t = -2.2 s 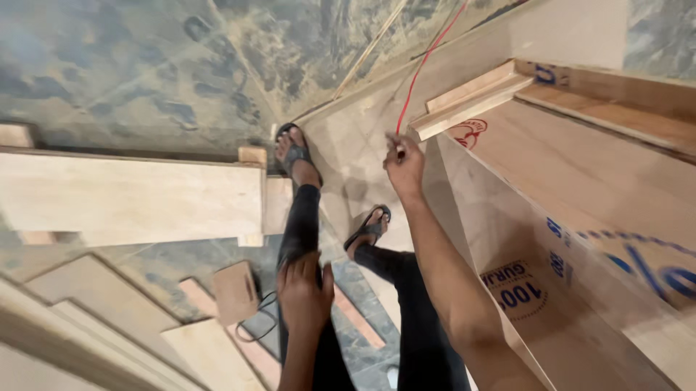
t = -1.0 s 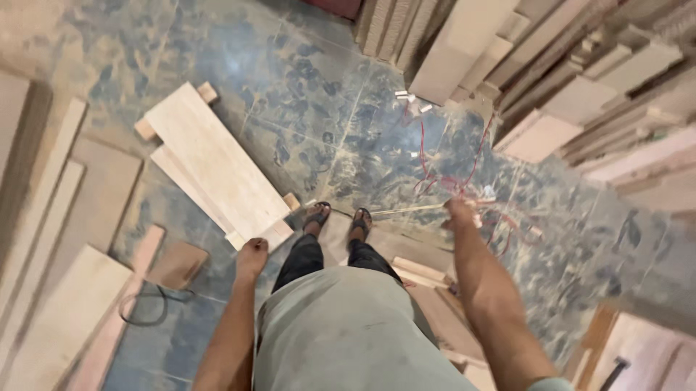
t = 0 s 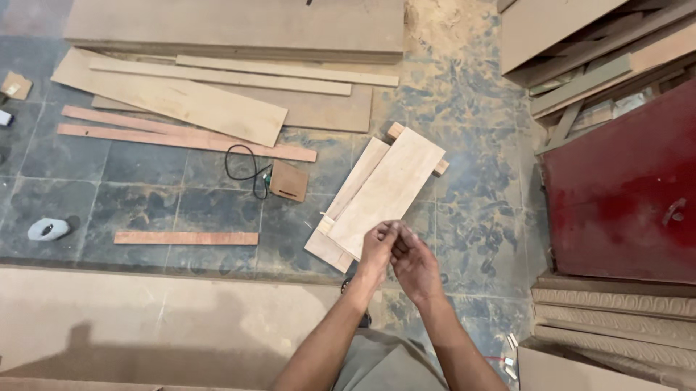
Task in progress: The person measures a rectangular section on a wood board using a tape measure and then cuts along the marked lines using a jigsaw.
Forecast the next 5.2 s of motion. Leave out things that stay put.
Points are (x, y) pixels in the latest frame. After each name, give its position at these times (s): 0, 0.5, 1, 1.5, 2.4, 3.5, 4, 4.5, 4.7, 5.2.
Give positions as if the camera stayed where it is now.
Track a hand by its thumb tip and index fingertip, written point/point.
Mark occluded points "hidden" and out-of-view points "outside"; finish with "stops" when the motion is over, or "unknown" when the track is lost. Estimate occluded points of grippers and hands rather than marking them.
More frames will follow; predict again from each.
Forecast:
left hand: (395, 227)/(402, 227) (335, 175)/(348, 181) (413, 52)/(414, 55) outside outside outside outside outside outside outside
right hand: (415, 236)/(394, 227) (352, 181)/(341, 178) (427, 40)/(414, 43) outside outside outside outside outside outside outside

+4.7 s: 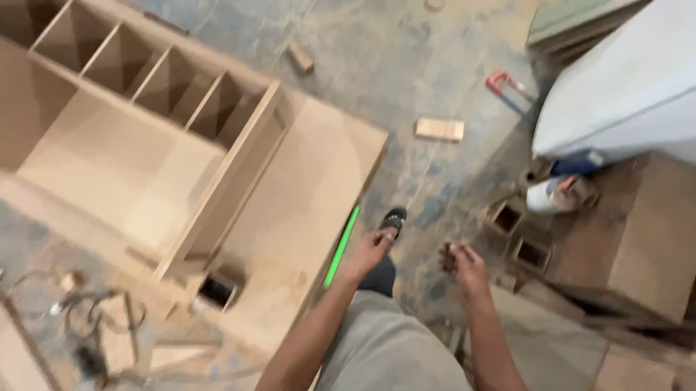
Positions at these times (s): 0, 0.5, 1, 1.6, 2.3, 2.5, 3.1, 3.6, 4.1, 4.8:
left hand: (390, 240)/(392, 239) (527, 134)/(532, 138) (471, 69)/(471, 72) (372, 289)/(371, 284) outside outside outside outside unknown
right hand: (453, 248)/(445, 247) (557, 141)/(539, 129) (492, 52)/(473, 61) (372, 277)/(372, 292) outside outside outside outside unknown

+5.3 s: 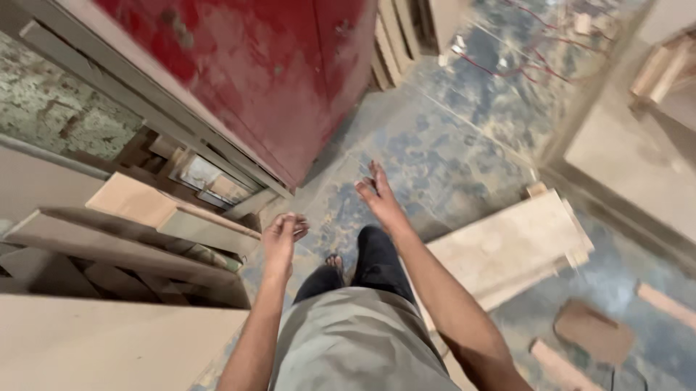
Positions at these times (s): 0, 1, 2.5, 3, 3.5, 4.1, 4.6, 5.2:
blue jigsaw: hidden hidden (322, 89) (314, 92) (334, 96) (449, 82) (566, 46) (552, 29)
black jigsaw power cord with plug: hidden hidden hidden hidden (335, 84) (429, 60) (562, 26) (549, 22)
red metal cabinet door with handle: (346, 60) outside (405, 31) (405, 31) (405, 31) (405, 31) (405, 31) outside
plain red metal cabinet door: (239, 76) (221, 112) (288, 259) (288, 259) (288, 259) (282, 213) (230, 34) (207, 12)
left hand: (290, 217)/(299, 222) (369, 19)/(359, 13) unknown
right hand: (358, 182)/(372, 161) (420, 68)/(413, 43) (321, 89)/(321, 91) (288, 80)/(290, 77) (325, 102)/(327, 96) (449, 87)/(444, 86) (554, 55)/(556, 64) (552, 44)/(550, 52)

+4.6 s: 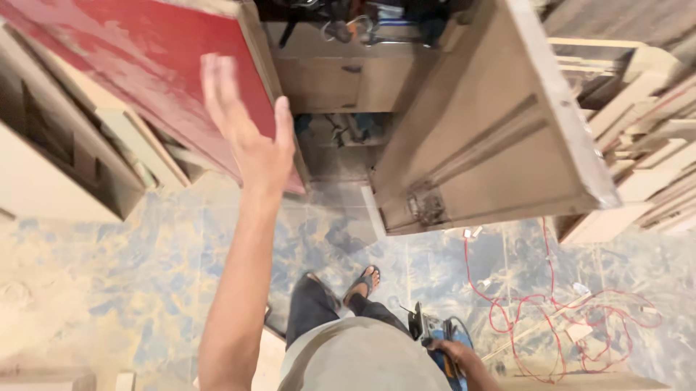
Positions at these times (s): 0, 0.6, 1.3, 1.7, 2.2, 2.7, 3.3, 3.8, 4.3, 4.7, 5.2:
blue jigsaw: (442, 345) (450, 320) (434, 287) (430, 267) (438, 267) (438, 274) (505, 320) outside outside outside outside
black jigsaw power cord with plug: (457, 329) (455, 313) (449, 283) (445, 272) (451, 265) (465, 283) (529, 349) outside outside outside outside
red metal cabinet door with handle: (489, 141) (454, 126) (393, 60) (383, 72) (359, 156) stops
plain red metal cabinet door: (174, 76) (165, 49) (165, 49) (165, 49) (165, 49) (165, 49) hidden hidden hidden hidden hidden
left hand: (287, 98)/(237, 65) (519, 217)/(516, 183) (275, 27)/(269, 58) (269, 21)/(268, 54) (333, 152)/(336, 152) (353, 148)/(358, 153) (503, 321)/(483, 318) (649, 383)/(638, 386) outside outside outside
right hand: (424, 340)/(424, 347) (433, 331)/(433, 333) (419, 290)/(420, 301) (408, 270)/(408, 267) (417, 254)/(414, 269) (443, 264)/(434, 270) (506, 331)/(500, 336) outside outside outside outside

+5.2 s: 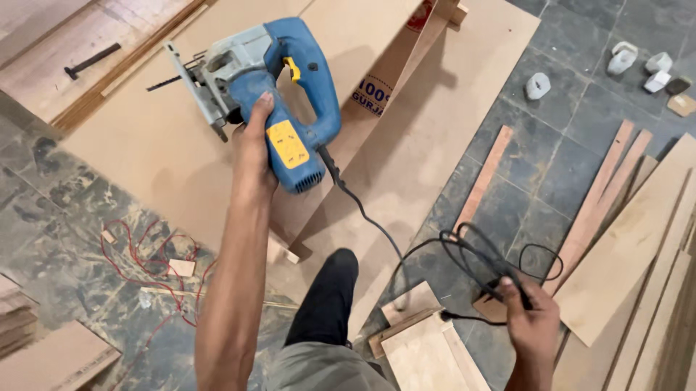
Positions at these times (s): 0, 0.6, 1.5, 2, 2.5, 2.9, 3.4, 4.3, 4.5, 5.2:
blue jigsaw: (266, 98) (271, 38) (299, 109) stops
black jigsaw power cord with plug: (468, 261) (472, 165) (516, 205) (415, 289) (329, 375) (234, 355) (198, 352) outside outside outside
red extension cord with white socket: (163, 277) (163, 277) (163, 277) (163, 277) (163, 277) (163, 277) (226, 372) outside outside outside
left hand: (265, 97)/(277, 107) (265, 55)/(256, 83) (443, 271)/(436, 280) (397, 341)/(401, 345) (263, 377)/(268, 365) (253, 371)/(257, 362) outside outside outside outside
right hand: (505, 281)/(506, 278) (507, 171)/(510, 170) (556, 192)/(538, 192) (410, 289)/(399, 288) (368, 336)/(364, 339) (227, 340)/(231, 345) outside/(205, 386) outside outside outside

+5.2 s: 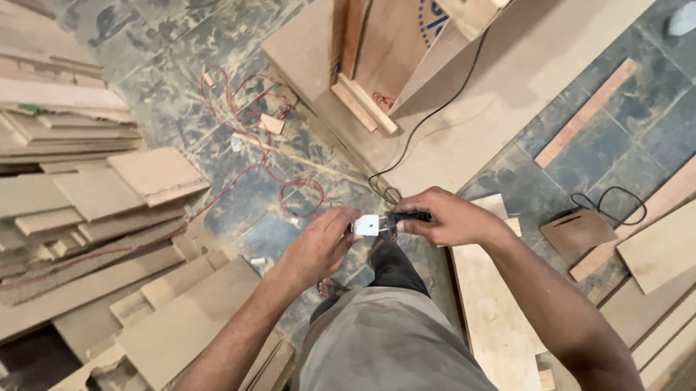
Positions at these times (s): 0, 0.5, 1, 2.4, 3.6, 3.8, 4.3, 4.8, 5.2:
black jigsaw power cord with plug: (386, 187) (441, 121) (448, 112) hidden hidden (514, 8) (514, 8) (514, 8) hidden
red extension cord with white socket: (315, 206) (399, 149) (378, 123) (291, 168) stops
left hand: (357, 238)/(360, 214) (460, 169)/(469, 144) (438, 133)/(437, 112) outside outside outside outside outside outside
right hand: (400, 228)/(394, 221) (501, 160)/(496, 158) (526, 71)/(519, 62) outside outside outside outside outside outside

